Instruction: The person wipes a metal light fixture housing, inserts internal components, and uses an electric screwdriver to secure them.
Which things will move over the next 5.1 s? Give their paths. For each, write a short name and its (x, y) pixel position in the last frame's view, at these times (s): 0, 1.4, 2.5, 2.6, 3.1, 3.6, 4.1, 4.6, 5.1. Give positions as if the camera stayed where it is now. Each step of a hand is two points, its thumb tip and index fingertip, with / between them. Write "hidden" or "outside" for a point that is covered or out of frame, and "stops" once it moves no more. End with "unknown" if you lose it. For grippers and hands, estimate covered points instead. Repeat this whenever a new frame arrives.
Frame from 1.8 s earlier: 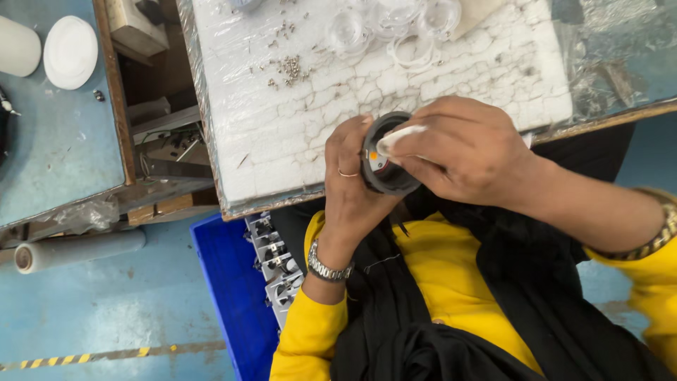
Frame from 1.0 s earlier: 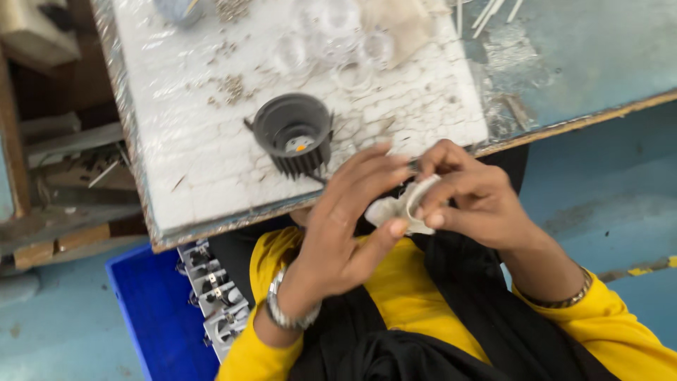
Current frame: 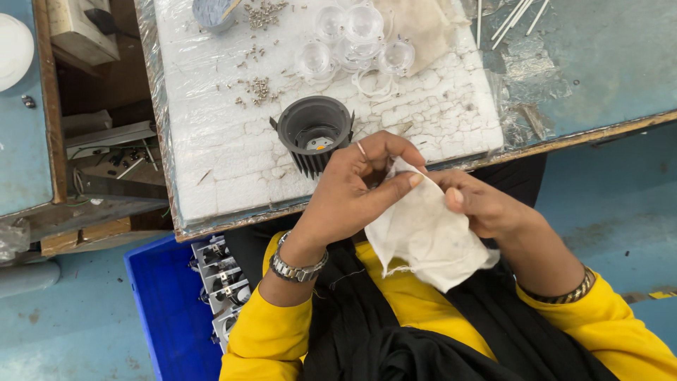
dark grey metal light housing: (315, 134) (363, 181) (356, 181) (359, 180) (358, 181) (362, 183) (363, 185) (364, 185) (365, 196)
small white wiping cloth: (426, 231) (428, 177) (468, 157) (471, 155) (471, 161) (465, 163) (463, 166) (457, 172) (455, 189)
left hand: (415, 182)/(416, 166) (366, 214)/(346, 146) (369, 217)/(342, 150) (370, 216)/(343, 150) (372, 217)/(347, 151) (372, 214)/(349, 147) (372, 217)/(349, 149) (377, 212)/(345, 156) (375, 206)/(336, 179)
right hand: (452, 195)/(403, 198) (384, 243)/(388, 189) (389, 189)/(361, 177) (390, 190)/(364, 176) (393, 197)/(370, 183) (393, 201)/(372, 183) (392, 201)/(371, 185) (396, 213)/(367, 187) (388, 224)/(371, 199)

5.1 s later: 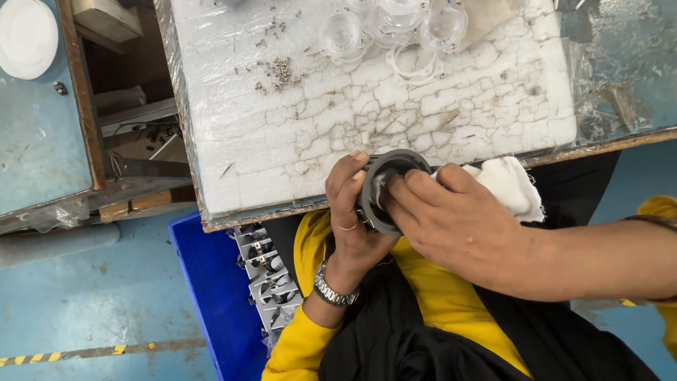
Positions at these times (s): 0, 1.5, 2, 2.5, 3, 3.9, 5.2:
dark grey metal light housing: (395, 193) (401, 213) (396, 219) (388, 209) (375, 213) (379, 213) (367, 191)
small white wiping cloth: (506, 188) (502, 190) (500, 190) (501, 196) (517, 190) (435, 205) (397, 193)
left hand: (405, 200)/(361, 176) (407, 242)/(388, 168) (405, 233)/(373, 180) (391, 216)/(374, 179) (401, 224)/(339, 181) (403, 224)/(352, 181) (401, 220)/(346, 153)
right hand: (420, 224)/(401, 195) (404, 260)/(407, 213) (421, 228)/(402, 210) (418, 236)/(389, 205) (487, 175)/(505, 168) (458, 194)/(449, 183) (431, 228)/(428, 197)

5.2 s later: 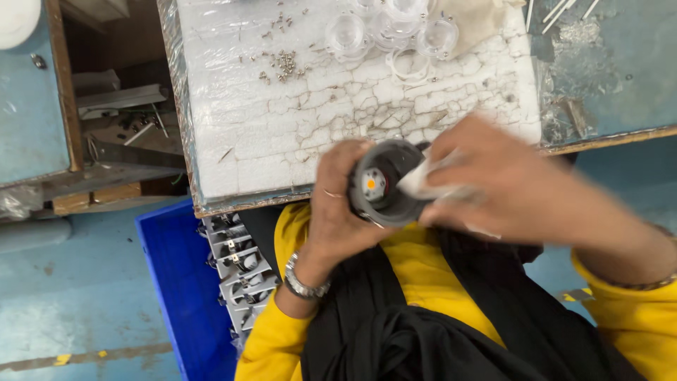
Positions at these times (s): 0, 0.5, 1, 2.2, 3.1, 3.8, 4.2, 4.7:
dark grey metal light housing: (388, 183) (357, 120) (363, 125) (345, 136) (346, 127) stops
small white wiping cloth: (432, 182) outside stops
clear plastic lens: (405, 5) (405, 5) outside (314, 136) (303, 136) (261, 143) (315, 141) (349, 130)
left hand: (405, 214)/(363, 149) (379, 161)/(334, 90) (384, 167)/(342, 92) (380, 161)/(315, 108) (320, 162)/(304, 134) (281, 173)/(265, 143) (298, 144)/(304, 122) (320, 133)/(333, 121)
right hand: (435, 221)/(434, 193) (470, 14)/outside (418, 17)/outside (348, 164)/(336, 125) (333, 166)/(320, 125) (320, 172)/(283, 116) (381, 154)/(352, 94) (418, 134)/(385, 83)

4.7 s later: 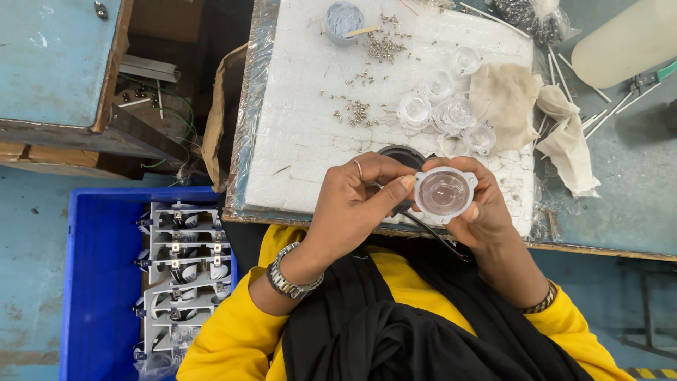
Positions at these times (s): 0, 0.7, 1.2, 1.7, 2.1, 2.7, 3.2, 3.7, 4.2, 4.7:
clear plastic lens: (443, 194) (443, 192) (428, 166) (391, 152) (329, 162) (311, 163) (319, 160) (330, 155) (339, 160) (348, 165)
left hand: (408, 184)/(414, 177) (406, 182)/(411, 170) (434, 212)/(418, 162) (380, 174)/(373, 141) (318, 172)/(316, 147) (299, 174)/(299, 153) (308, 171)/(308, 151) (319, 167)/(318, 145) (330, 173)/(324, 146) (344, 182)/(333, 154)
right hand: (469, 210)/(452, 163) (470, 207)/(450, 162) (424, 198)/(442, 142) (392, 187)/(426, 114) (447, 97)/(448, 86) (388, 70)/(386, 68) (371, 74)/(370, 74) (367, 71)/(366, 66) (373, 144)/(369, 137) (377, 151)/(374, 144)

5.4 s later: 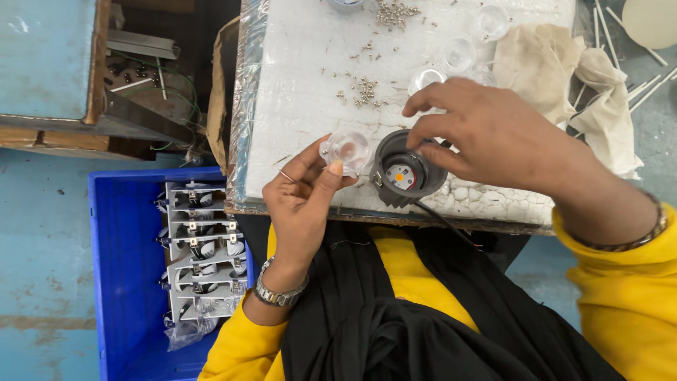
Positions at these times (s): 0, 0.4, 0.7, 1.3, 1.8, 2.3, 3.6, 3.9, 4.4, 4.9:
dark grey metal light housing: (409, 167) (416, 170) (445, 120) (412, 172) (408, 170) (399, 165) stops
clear plastic lens: (346, 152) (322, 156) (330, 164) (324, 162) (320, 153) (325, 158) (341, 164) (341, 164) (332, 169) (325, 173)
tiny silver screw: hidden hidden hidden hidden hidden hidden (377, 125) (368, 127) (365, 138) (360, 138)
left hand: (337, 166)/(332, 136) (314, 167)/(311, 143) (319, 176)/(316, 151) (314, 173)/(312, 151) (309, 165)/(308, 143) (315, 170)/(311, 146) (327, 176)/(326, 149) (330, 175)/(327, 149) (333, 168)/(322, 149) (337, 169)/(330, 154)
right hand: (424, 153)/(422, 142) (403, 206)/(416, 187) (489, 89)/(456, 100) (400, 215)/(416, 195) (407, 217)/(461, 141) (408, 120)/(406, 112) (387, 120)/(376, 124) (376, 126)/(367, 128) (372, 137)/(361, 138) (367, 137)/(359, 139)

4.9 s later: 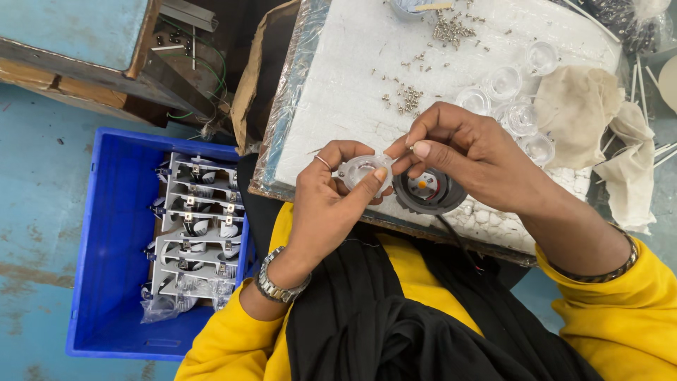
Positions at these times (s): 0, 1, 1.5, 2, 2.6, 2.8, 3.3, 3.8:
clear plastic lens: (367, 175) (368, 176) (367, 178) (378, 181) (378, 181) (378, 182) (379, 183) (386, 177)
tiny silver screw: (411, 147) (410, 149) (414, 167) (404, 171) (405, 168) (404, 165) hidden hidden
left hand: (382, 172)/(374, 156) (385, 174)/(380, 160) (385, 175)/(379, 159) (392, 181)/(386, 159) (391, 181)/(385, 159) (390, 182)/(385, 160) (393, 184)/(388, 162) (394, 187)/(388, 153)
right hand: (420, 147)/(409, 147) (419, 148)/(407, 147) (418, 173)/(421, 158) (408, 176)/(412, 166) (414, 177)/(417, 169) (412, 176)/(412, 156) (414, 169)/(405, 152) (415, 165)/(414, 152)

